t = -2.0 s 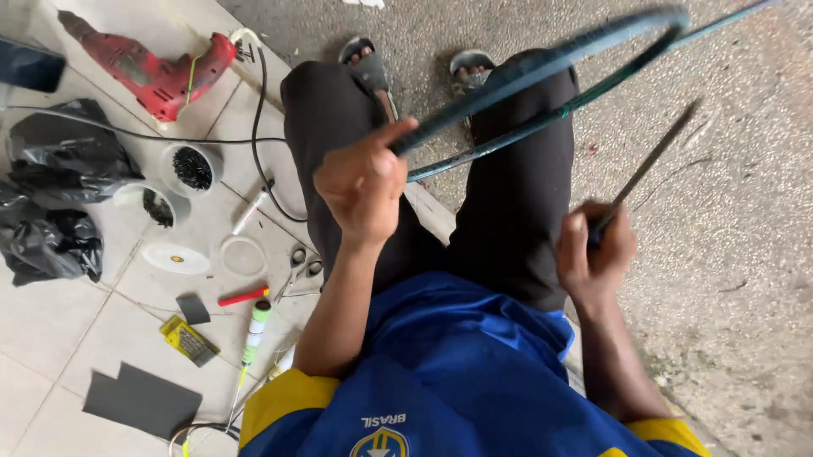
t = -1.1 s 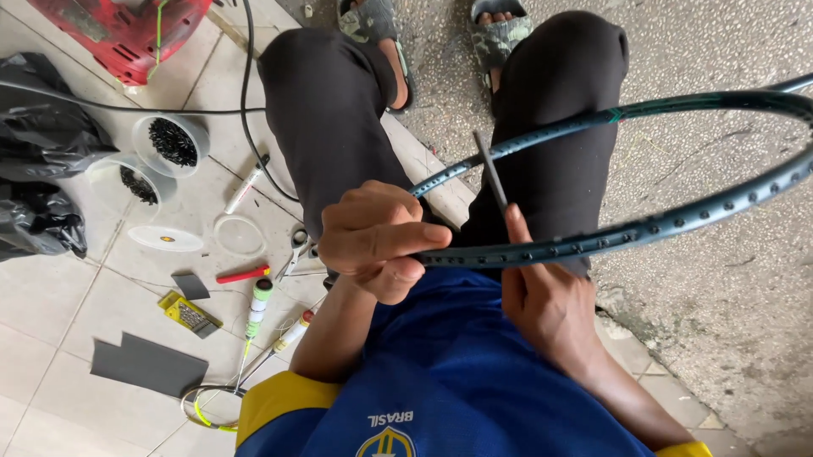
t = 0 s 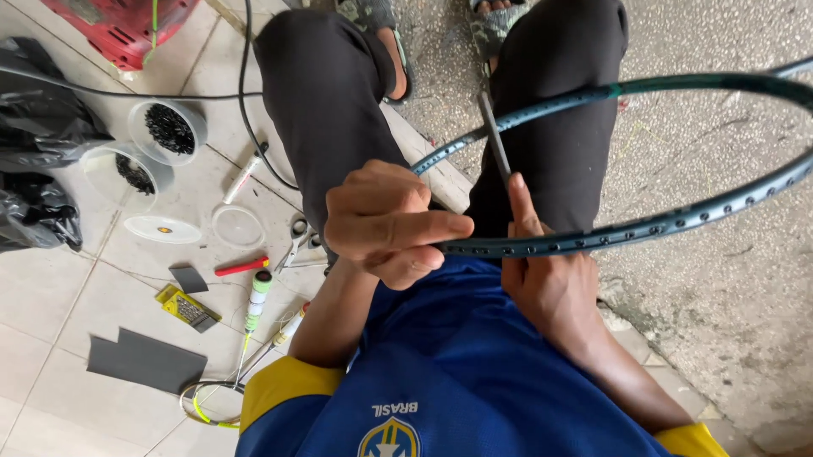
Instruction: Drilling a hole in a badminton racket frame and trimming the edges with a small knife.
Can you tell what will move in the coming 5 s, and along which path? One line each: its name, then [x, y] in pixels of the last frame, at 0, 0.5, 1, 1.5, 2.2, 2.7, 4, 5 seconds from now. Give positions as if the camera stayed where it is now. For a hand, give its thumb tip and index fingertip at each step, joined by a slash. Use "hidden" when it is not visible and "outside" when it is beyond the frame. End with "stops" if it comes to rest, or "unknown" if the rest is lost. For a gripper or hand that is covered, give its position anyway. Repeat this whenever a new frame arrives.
teal unstrung badminton racket: [648, 227] [624, 181] [633, 151] [636, 191] [625, 199] [621, 185] [399, 267] [194, 452]
metal file with blue handle: [503, 163] [505, 183] [503, 194] [526, 216] [492, 201] [502, 191] hidden [272, 243]
left hand: [440, 251]/[473, 222] [419, 227]/[447, 188] [415, 215]/[444, 180] [419, 230]/[445, 200] [414, 239]/[443, 206] [406, 232]/[431, 196] outside/[227, 448] [165, 438]/[210, 414]
right hand: [513, 241]/[508, 186] [516, 250]/[509, 203] [521, 259]/[511, 210] [539, 277]/[536, 231] [514, 261]/[503, 219] [526, 263]/[529, 221] [648, 10]/[556, 2] [211, 268]/[204, 266]

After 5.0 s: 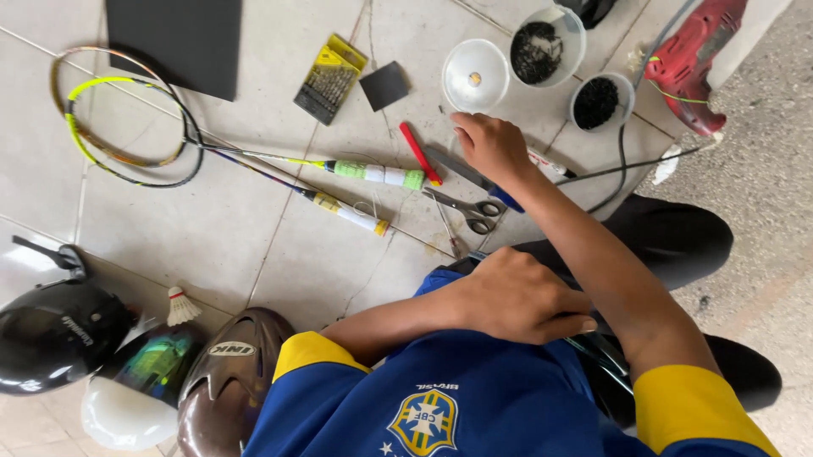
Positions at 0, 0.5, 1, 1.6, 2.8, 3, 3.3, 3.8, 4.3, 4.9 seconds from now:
teal unstrung badminton racket: [603, 359] [566, 322] [792, 421] outside [799, 442] [789, 438] [776, 434] [758, 425] [760, 424] [752, 419]
small black grommet strip: [442, 110] hidden hidden hidden hidden hidden hidden [660, 418] [664, 414] [650, 405]
left hand: [594, 321]/[562, 319] [541, 300]/[524, 298] [702, 407]/[703, 374] outside/[779, 453] [714, 439]/[723, 441] [703, 441]/[713, 443] [682, 434]/[697, 436] [662, 411]/[666, 399] [663, 405]/[663, 395] [658, 399]/[657, 389]
right hand: [459, 133]/[454, 121] [443, 113]/[445, 118] outside outside [691, 443]/[703, 454] [683, 443]/[700, 452] [673, 436]/[689, 447] [657, 418]/[660, 420] [663, 416]/[661, 417] [651, 406]/[650, 412]

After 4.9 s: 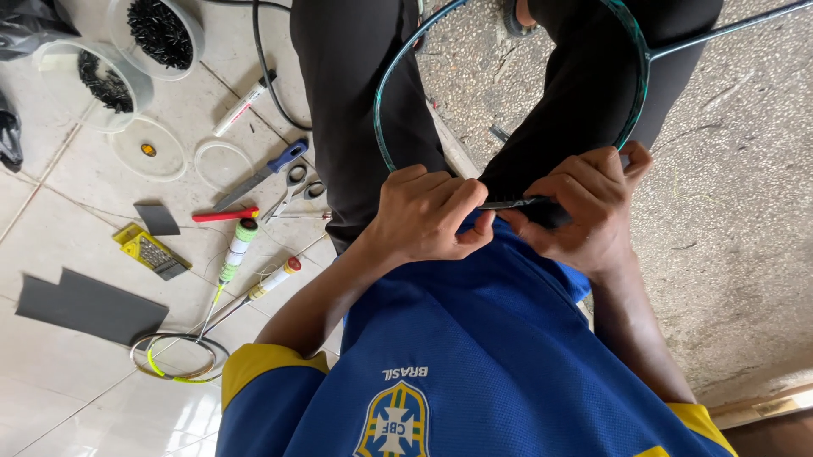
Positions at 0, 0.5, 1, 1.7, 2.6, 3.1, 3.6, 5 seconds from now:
teal unstrung badminton racket: [644, 57] [646, 57] [654, 71] [508, 151] [462, 259] [493, 260] [539, 280] [653, 306]
red utility knife: [225, 215] [225, 215] [225, 215] [225, 215] [228, 222] [168, 297] [319, 358] [674, 343]
small black grommet strip: [508, 203] [495, 186] [510, 208] hidden hidden hidden hidden [495, 289]
left hand: [487, 204]/[469, 201] [476, 174]/[451, 183] [484, 201]/[461, 207] [306, 248]/[306, 242] [233, 219]/[220, 231] [181, 312]/[182, 291] [305, 393]/[341, 389] [462, 228]/[471, 230]
right hand: [501, 210]/[531, 200] [513, 180]/[532, 168] [538, 211]/[562, 193] [498, 219]/[542, 208] [430, 288]/[451, 293] [448, 288]/[474, 290] [465, 300]/[496, 301] [632, 320]/[654, 294]

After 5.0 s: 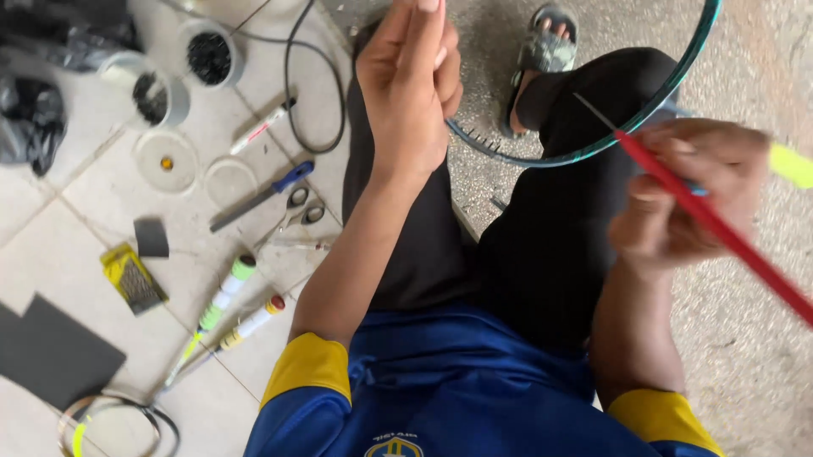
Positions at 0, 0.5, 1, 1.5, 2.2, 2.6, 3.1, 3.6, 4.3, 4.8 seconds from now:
teal unstrung badminton racket: [661, 99] [687, 54] outside outside outside outside outside outside outside outside
red utility knife: [711, 218] [648, 172] [581, 170] [576, 172] [579, 165] [568, 158] [566, 168] [554, 155] [555, 155] [572, 161]
small black grommet strip: [480, 141] [512, 83] [499, 42] [492, 38] [492, 36] [488, 36] [481, 28] [474, 19] [472, 9] [469, 10]
left hand: [434, 3]/[448, 48] outside outside outside outside outside outside outside outside outside
right hand: [649, 179]/[667, 148] [599, 137]/[631, 123] [537, 137]/[549, 125] [530, 141]/[543, 129] [529, 137]/[542, 124] [521, 129]/[533, 116] [518, 140]/[532, 131] [511, 127]/[523, 119] [508, 125]/[521, 121] [525, 136]/[541, 132]

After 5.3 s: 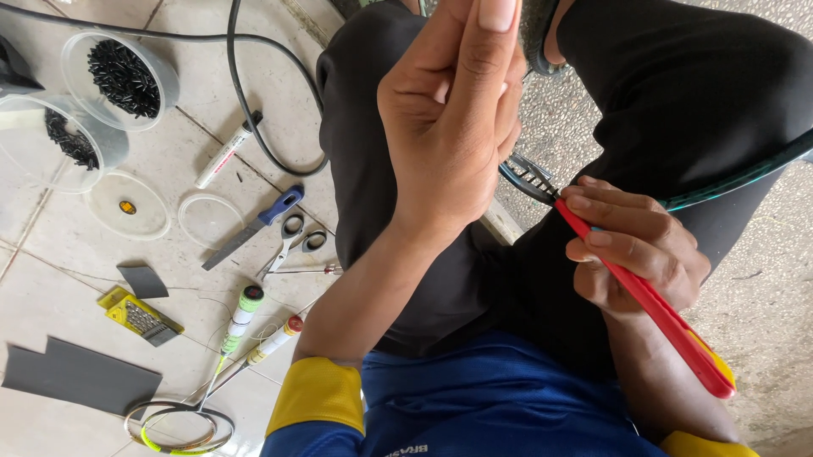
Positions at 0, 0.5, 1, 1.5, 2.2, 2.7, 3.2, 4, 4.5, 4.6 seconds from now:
teal unstrung badminton racket: [788, 154] [796, 163] outside [790, 162] [808, 157] outside outside outside outside outside
red utility knife: [642, 293] [665, 301] [674, 312] [650, 311] [642, 320] [651, 324] [638, 316] [638, 317] [643, 322] [643, 322]
small black grommet strip: [533, 180] [539, 179] [560, 193] [548, 196] [544, 203] [545, 205] [546, 203] [538, 201] stops
left hand: [505, 7]/[524, 65] [513, 21]/outside [508, 79]/[561, 99] [493, 67]/[510, 140] [487, 71]/[506, 130] [488, 78]/[507, 135] [495, 85]/[507, 146] stops
right hand: [575, 256]/[595, 238] [598, 261]/[618, 247] [598, 269]/[616, 259] [582, 272]/[594, 258] [577, 273]/[595, 260] [579, 277]/[600, 268] [571, 275]/[590, 262] stops

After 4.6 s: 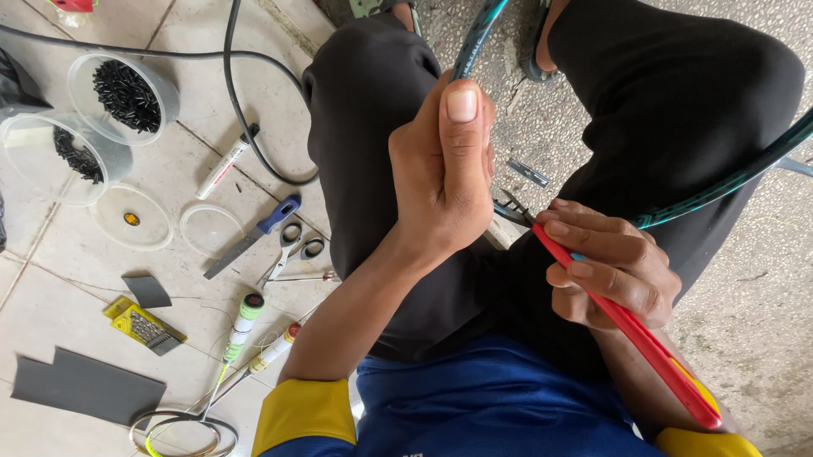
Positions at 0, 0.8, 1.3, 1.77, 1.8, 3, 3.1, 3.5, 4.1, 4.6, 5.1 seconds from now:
teal unstrung badminton racket: [767, 159] [760, 159] [756, 162] [755, 174] [755, 174] [754, 172] [759, 169] [755, 170] [759, 169] [758, 170] [743, 178]
red utility knife: [622, 320] [632, 322] [615, 317] [617, 329] [617, 329] [645, 329] [648, 333] [652, 324] [623, 330] [606, 318] [593, 316]
left hand: [460, 97]/[481, 148] [474, 101]/[483, 142] [479, 102]/[487, 143] [477, 107]/[486, 145] [478, 107]/[488, 144] [473, 106]/[494, 136] [470, 104]/[502, 117] [472, 105]/[501, 111] [471, 105]/[504, 113] [472, 102]/[498, 116] [469, 108]/[499, 104]
right hand: [559, 277]/[573, 266] [563, 274]/[586, 271] [554, 269]/[572, 266] [555, 277]/[571, 274] [556, 278]/[571, 274] [581, 273]/[613, 272] [582, 275]/[612, 272] [581, 273]/[617, 269] [558, 283]/[580, 272] [541, 268]/[564, 261] [537, 274]/[550, 262]

